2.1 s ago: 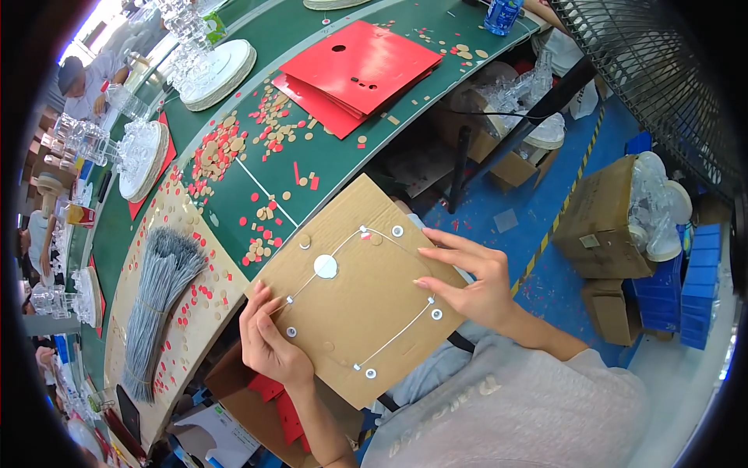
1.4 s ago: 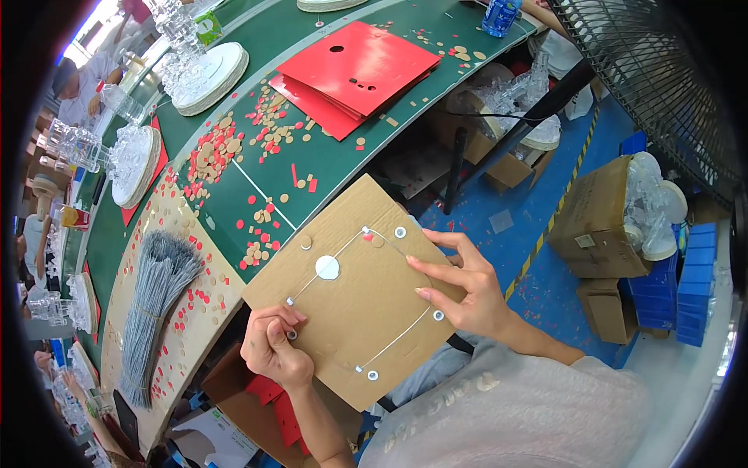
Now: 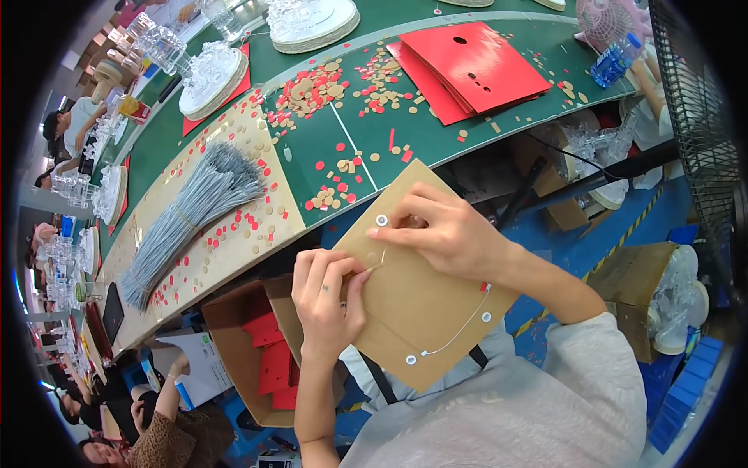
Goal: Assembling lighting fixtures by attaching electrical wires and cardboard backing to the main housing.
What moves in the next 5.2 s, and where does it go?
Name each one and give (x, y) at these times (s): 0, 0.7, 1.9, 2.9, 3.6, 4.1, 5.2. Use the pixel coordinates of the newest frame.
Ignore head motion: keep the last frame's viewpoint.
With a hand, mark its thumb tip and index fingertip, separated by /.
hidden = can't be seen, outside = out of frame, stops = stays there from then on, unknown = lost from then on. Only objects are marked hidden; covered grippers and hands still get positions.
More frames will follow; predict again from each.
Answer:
clear lamp with cardboard backing attached: (421, 278) (428, 271) (413, 295) (436, 269) (424, 269) (424, 265) (424, 257)
thin silver wire tie: (456, 333) (463, 329) (433, 345) (437, 320) (434, 323) (428, 326) (438, 313)
left hand: (358, 270)/(353, 266) (363, 264)/(365, 257) (372, 252)/(367, 246) (420, 236)/(410, 229) (379, 235)/(380, 205) (383, 243)/(403, 212) (396, 253)/(400, 218)
right hand: (403, 240)/(374, 219) (405, 249)/(389, 237) (392, 246)/(394, 238) (419, 215)/(414, 208) (408, 224)/(407, 215) (409, 230)/(405, 214) (455, 169)/(457, 148)

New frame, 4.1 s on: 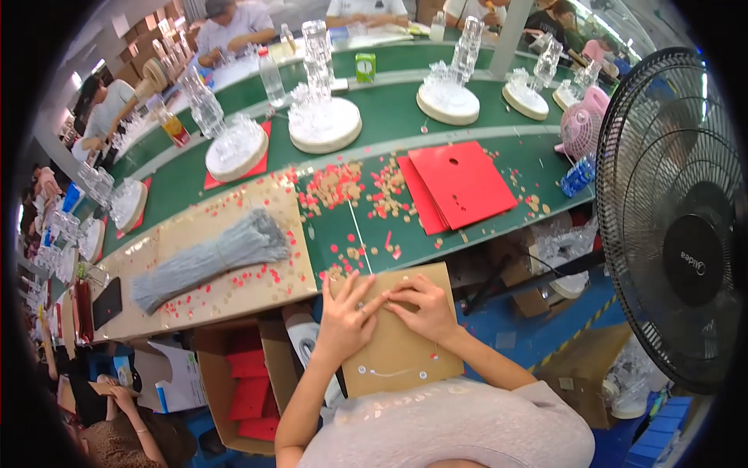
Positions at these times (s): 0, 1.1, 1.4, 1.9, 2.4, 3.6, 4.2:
clear lamp with cardboard backing attached: (397, 331) (399, 325) (415, 319) (489, 240) (404, 60) (333, 133) (333, 133)
clear lamp with round white base: (325, 119) (325, 119) (325, 119) (325, 119) (313, 130) (351, 266) (480, 331)
thin silver wire tie: (395, 373) (403, 367) (413, 365) (507, 304) hidden hidden hidden
left hand: (371, 312)/(388, 294) (379, 320)/(385, 296) (386, 312)/(396, 291) (283, 183)/(286, 166) (317, 72)/(283, 58) (171, 370)/(167, 318) (398, 323)/(423, 321)
right hand: (390, 306)/(390, 295) (430, 267)/(434, 252) (428, 336)/(426, 320) (470, 300)/(473, 277) (421, 80)/(430, 52) (313, 200)/(296, 185) (508, 316)/(518, 293)

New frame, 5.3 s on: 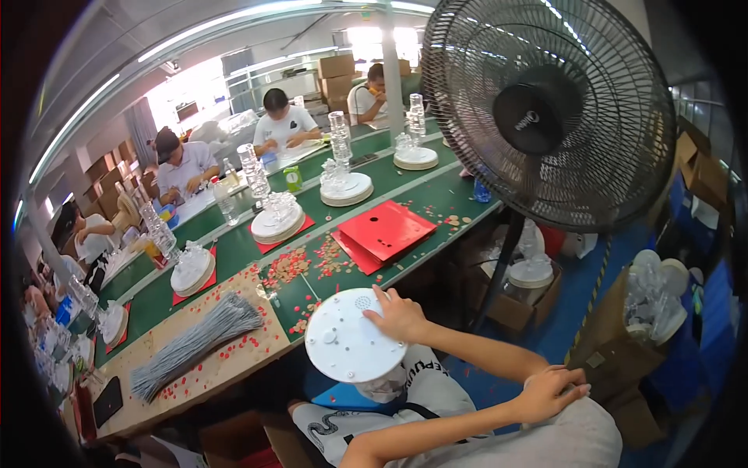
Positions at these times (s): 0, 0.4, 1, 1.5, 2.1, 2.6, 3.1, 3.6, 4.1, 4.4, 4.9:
clear lamp with round white base: (355, 336) (356, 335) (356, 335) (360, 339) (357, 344) (372, 338) (374, 333) (369, 352) (359, 354) (364, 343) (362, 340)
left hand: (586, 391)/(578, 390) (597, 422)/(606, 388) outside outside (352, 376)/(337, 351) (361, 367)/(354, 338) (363, 363)/(358, 332) (359, 380)/(333, 352) (335, 381)/(321, 358) (327, 367)/(323, 345) (315, 361)/(291, 353)
right hand: (367, 314)/(378, 285) (361, 313)/(368, 284) (361, 314)/(367, 283) (362, 315)/(368, 286) (361, 326)/(374, 295) outside outside (394, 350)/(383, 332) (424, 342)/(424, 343) (399, 390)/(404, 389) (378, 397)/(384, 392)

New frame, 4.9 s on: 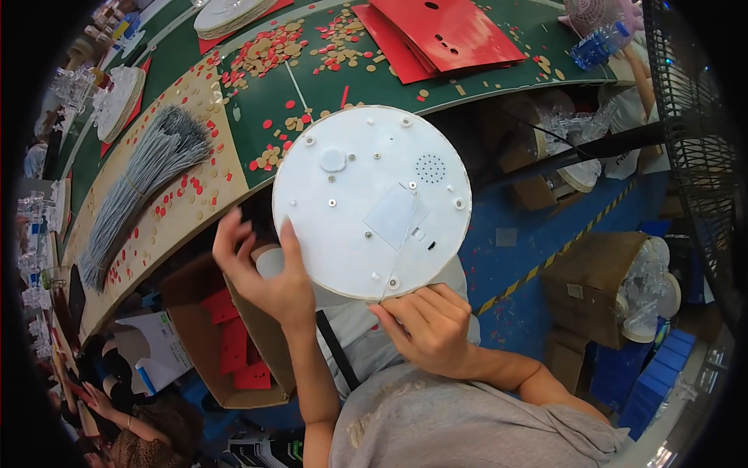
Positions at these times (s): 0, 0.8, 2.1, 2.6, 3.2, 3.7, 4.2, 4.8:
clear lamp with round white base: (372, 202) (365, 209) (329, 217) (390, 286) (346, 326) (298, 188) stops
square red and brown cardboard sheet: (450, 32) (450, 32) (506, 73) (355, 142) (286, 189) (332, 219) (337, 229) (328, 235)
left hand: (286, 228)/(247, 216) (365, 293)/(352, 298) (315, 270)/(323, 294) (311, 265)/(324, 288) (276, 303)/(291, 301) (260, 318)/(294, 305) (286, 307)/(297, 312) (290, 317)/(294, 313)
right hand: (377, 306)/(388, 307) (406, 298)/(413, 253) (632, 161)/(611, 135) (489, 154)/(452, 145) (453, 178)/(414, 168) (456, 229)/(439, 228) (438, 254)/(450, 219) (413, 261)/(402, 217)

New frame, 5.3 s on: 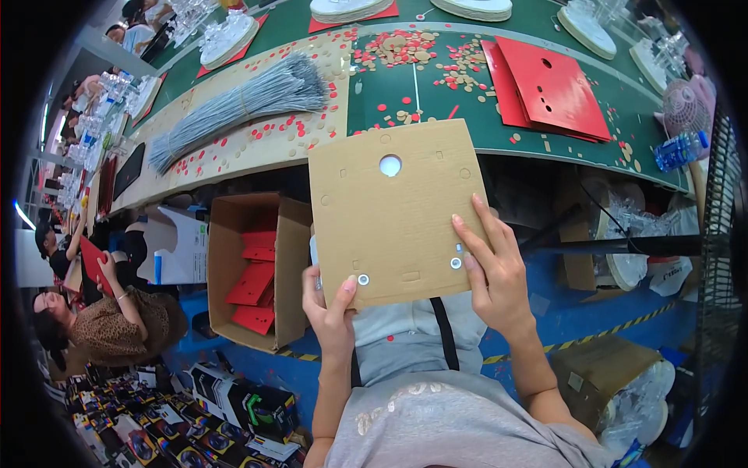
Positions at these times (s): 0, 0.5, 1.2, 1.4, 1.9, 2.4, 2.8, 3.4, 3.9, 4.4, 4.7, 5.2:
square red and brown cardboard sheet: (397, 215) (409, 223) (407, 224) (407, 228) (405, 223) (408, 225) (406, 226) (405, 231) (408, 218) (423, 210) (426, 214) (416, 210)
thin silver wire tie: hidden hidden hidden hidden hidden hidden hidden (301, 65) (505, 103) (492, 192) (473, 269) (461, 263)
left hand: (345, 279)/(342, 265) (374, 269)/(379, 219) (375, 247)/(388, 192) (382, 244)/(377, 185) (387, 226)/(354, 171) (389, 237)/(379, 192) (403, 250)/(381, 191) (398, 254)/(396, 205) (416, 269)/(402, 199) (411, 304)/(440, 239) (413, 308)/(448, 268) (409, 309)/(441, 266)
right hand: (472, 258)/(456, 221) (449, 238)/(443, 199) (442, 244)/(434, 212) (442, 242)/(435, 212) (445, 223)/(438, 196) (464, 210)/(468, 196) (303, 81)/(306, 63) (318, 57)/(321, 61) (633, 211)/(629, 196) (623, 403)/(631, 396) (497, 280)/(486, 263) (489, 281)/(471, 260)

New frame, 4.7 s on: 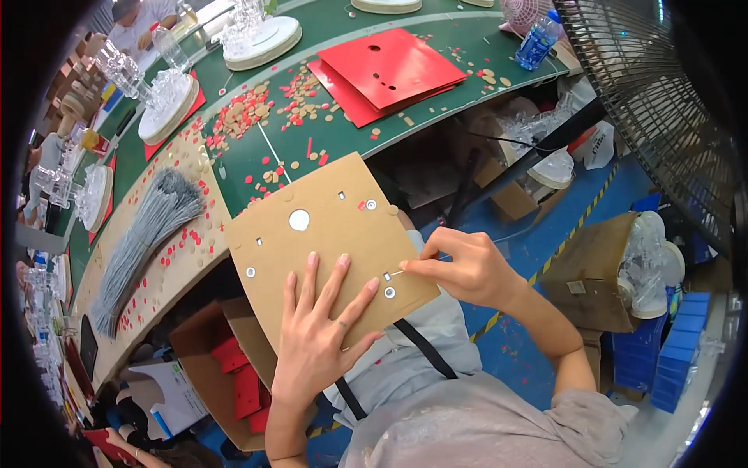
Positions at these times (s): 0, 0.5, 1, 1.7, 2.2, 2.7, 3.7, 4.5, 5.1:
square red and brown cardboard sheet: (331, 253) (321, 254) (317, 257) (318, 254) (316, 253) (319, 252) (309, 251) (308, 258) (311, 263)
thin silver wire tie: (400, 273) (385, 275) (489, 211) (493, 210) (483, 213) (472, 218) (448, 221) (339, 289) (382, 252)
left hand: (373, 337)/(377, 286) (370, 341)/(370, 289) (366, 347)/(370, 297) (367, 343)/(372, 294) (368, 344)/(371, 295) (369, 345)/(372, 296) (358, 295)/(352, 279) (299, 317)/(286, 323) (297, 322)/(242, 284)
right hand: (428, 268)/(407, 262) (422, 273)/(392, 267) (421, 286)/(385, 272) (423, 290)/(388, 270) (418, 283)/(386, 271) (425, 288)/(395, 273) (405, 290)/(373, 268) (352, 308)/(322, 263) (334, 314)/(305, 311)

